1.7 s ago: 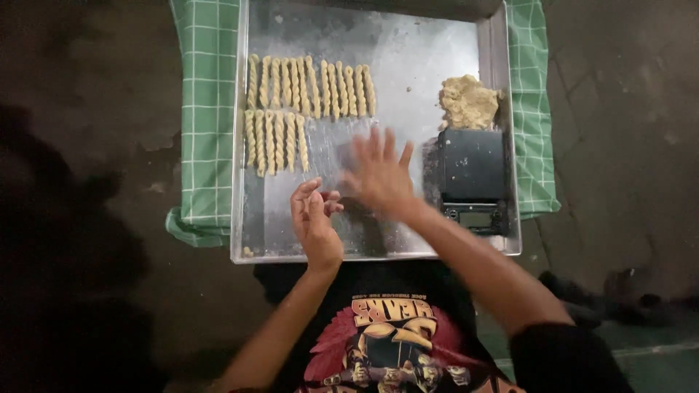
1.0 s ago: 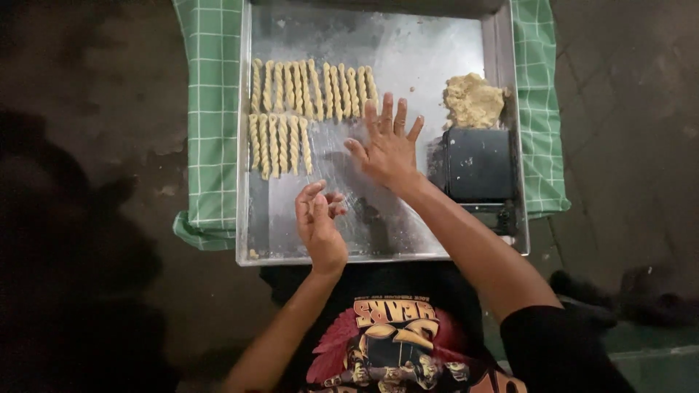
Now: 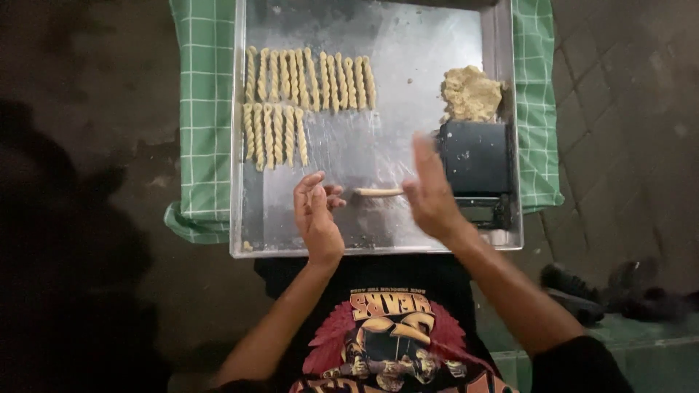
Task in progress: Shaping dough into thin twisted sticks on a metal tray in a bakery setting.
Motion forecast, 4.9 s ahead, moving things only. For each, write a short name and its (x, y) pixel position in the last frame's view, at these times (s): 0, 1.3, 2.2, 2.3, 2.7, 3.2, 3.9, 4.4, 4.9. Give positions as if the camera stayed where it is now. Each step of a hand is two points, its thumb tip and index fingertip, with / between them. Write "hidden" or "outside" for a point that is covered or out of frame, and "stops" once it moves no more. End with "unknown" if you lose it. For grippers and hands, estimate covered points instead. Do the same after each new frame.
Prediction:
thin dough rope: (380, 192) (379, 187) (383, 176) (382, 174) (383, 182) (378, 179) (376, 196) (372, 200) (371, 202)
left hand: (315, 190)/(317, 178) (324, 189)/(325, 174) (377, 232)/(381, 183) (379, 229)/(381, 180) (384, 230)/(371, 236) (377, 238)/(365, 246) stops
right hand: (402, 183)/(412, 136) (358, 210)/(375, 161) (371, 233)/(384, 182) (371, 230)/(383, 179) (337, 151)/(362, 109) (335, 147)/(356, 103) (325, 202)/(335, 149) (321, 210)/(327, 156) (338, 194)/(320, 162)

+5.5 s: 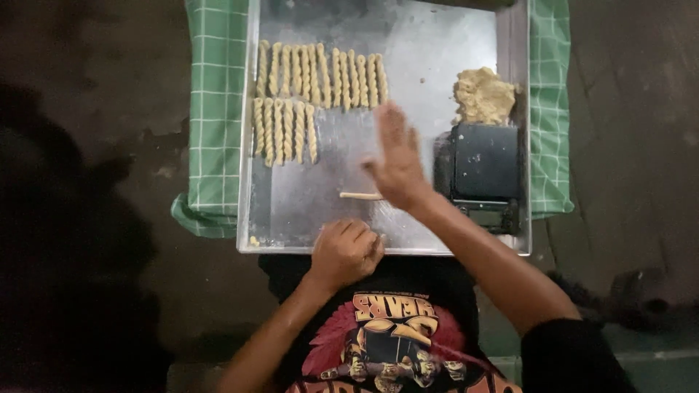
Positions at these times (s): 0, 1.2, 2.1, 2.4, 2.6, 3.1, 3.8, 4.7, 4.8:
thin dough rope: (375, 196) (376, 179) (379, 174) (381, 172) (382, 176) (378, 174) (378, 173) stops
left hand: (380, 236)/(365, 246) (369, 236)/(375, 182) (377, 227)/(372, 179) (379, 221)/(373, 170) (383, 226)/(372, 178) (378, 218)/(364, 170) (379, 222)/(362, 172) (369, 214)/(367, 163) (374, 216)/(353, 173)
right hand: (359, 164)/(378, 109) (365, 232)/(380, 182) (373, 226)/(387, 181) (372, 219)/(390, 173) (386, 221)/(400, 178) (371, 217)/(387, 174) (378, 222)/(391, 175) (371, 176)/(387, 134) (355, 144)/(384, 99)

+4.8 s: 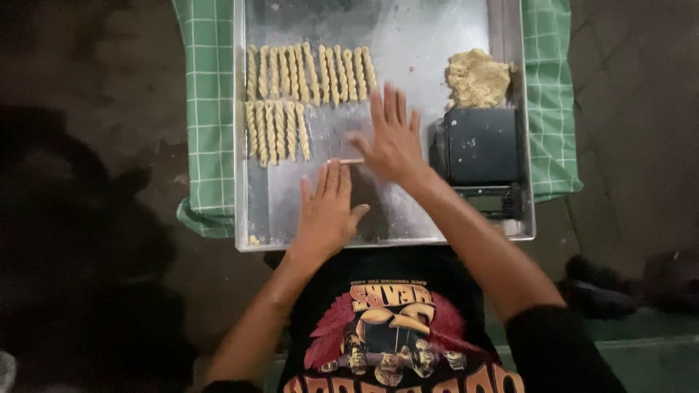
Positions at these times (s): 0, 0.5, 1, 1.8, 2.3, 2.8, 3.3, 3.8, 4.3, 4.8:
thin dough rope: (371, 162) (368, 167) (369, 167) (370, 181) (376, 183) (367, 179) stops
left hand: (368, 209)/(345, 167) (331, 196)/(323, 173) (318, 196)/(314, 179) (302, 197)/(300, 182) (306, 198)/(301, 185) (309, 194)/(307, 180) (316, 196)/(313, 181) (334, 198)/(329, 179) (345, 203)/(332, 175) (376, 232)/(354, 190)
right hand: (345, 139)/(372, 92) (330, 149)/(352, 102) (328, 152)/(348, 108) (314, 155)/(338, 105) (307, 168)/(330, 120) (331, 154)/(355, 98) (355, 153)/(368, 104) (374, 129)/(397, 78) (342, 182)/(353, 130) (377, 212)/(384, 164)

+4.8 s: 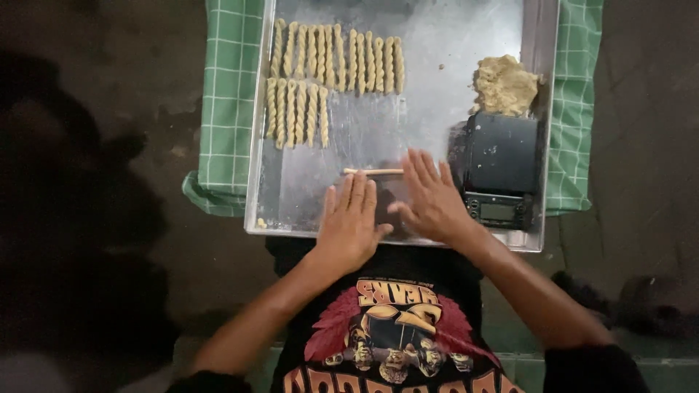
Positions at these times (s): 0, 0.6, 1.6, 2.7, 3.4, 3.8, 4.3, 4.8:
thin dough rope: (388, 171) (391, 166) (386, 171) (394, 156) (388, 158) stops
left hand: (389, 228)/(371, 182) (389, 207)/(380, 158) (383, 219)/(375, 165) (393, 208)/(379, 161) (383, 194)/(382, 148) (380, 202)/(389, 154) (383, 215)/(385, 165) (387, 203)/(385, 156)
right hand: (390, 207)/(402, 160) (383, 202)/(396, 157) (378, 217)/(393, 173) (386, 208)/(406, 162) (374, 194)/(393, 152) (378, 196)/(394, 155) (382, 210)/(397, 168) (384, 198)/(400, 160)

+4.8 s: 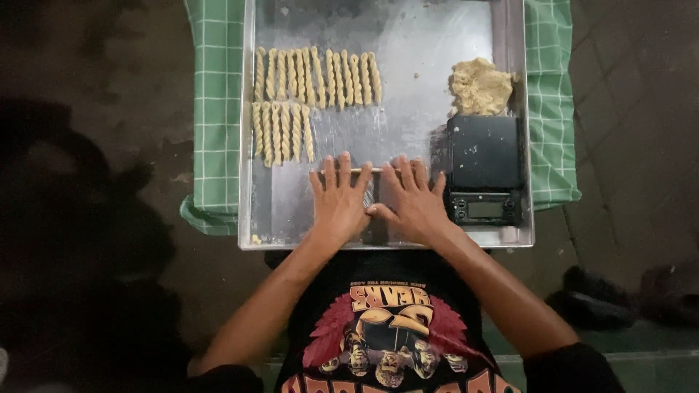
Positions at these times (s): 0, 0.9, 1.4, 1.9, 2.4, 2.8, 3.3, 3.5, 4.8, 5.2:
left hand: (374, 210)/(368, 165) (369, 217)/(364, 170) (375, 218)/(357, 174) (369, 220)/(368, 173) (369, 213)/(363, 165) (374, 211)/(352, 168) (368, 212)/(349, 169) (368, 210)/(346, 168) (337, 193)/(317, 169) (330, 187)/(317, 180)
right hand: (370, 205)/(384, 167) (368, 210)/(379, 171) (374, 214)/(388, 174) (367, 215)/(379, 174) (371, 202)/(383, 163) (378, 204)/(391, 166) (384, 215)/(400, 172) (382, 213)/(402, 170) (408, 208)/(416, 192) (396, 188)/(396, 176)

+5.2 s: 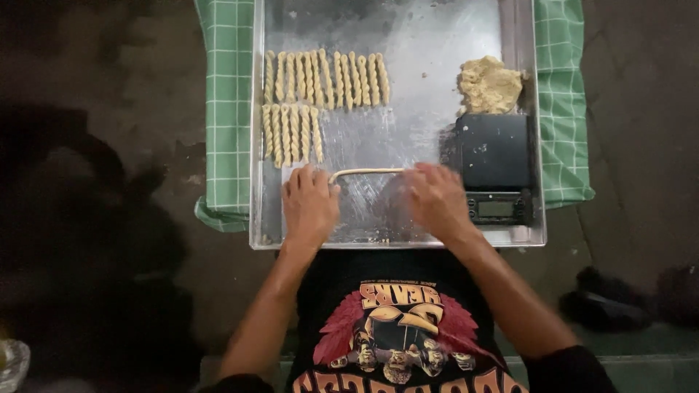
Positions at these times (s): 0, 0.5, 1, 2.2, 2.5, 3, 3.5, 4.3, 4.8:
left hand: (338, 188)/(325, 180) (345, 191)/(340, 191) (382, 203)/(376, 203) (379, 202)/(371, 206) (380, 207)/(375, 209) (375, 184)/(366, 181) (378, 169)/(372, 172) (372, 158)/(374, 154) (375, 184)/(376, 177)
right hand: (404, 188)/(403, 176) (423, 184)/(426, 184) (392, 199)/(396, 202) (397, 208)/(397, 201) (396, 206)/(395, 202) (398, 181)/(396, 170) (400, 178)/(393, 171) (397, 167)/(393, 157) (390, 202)/(398, 199)

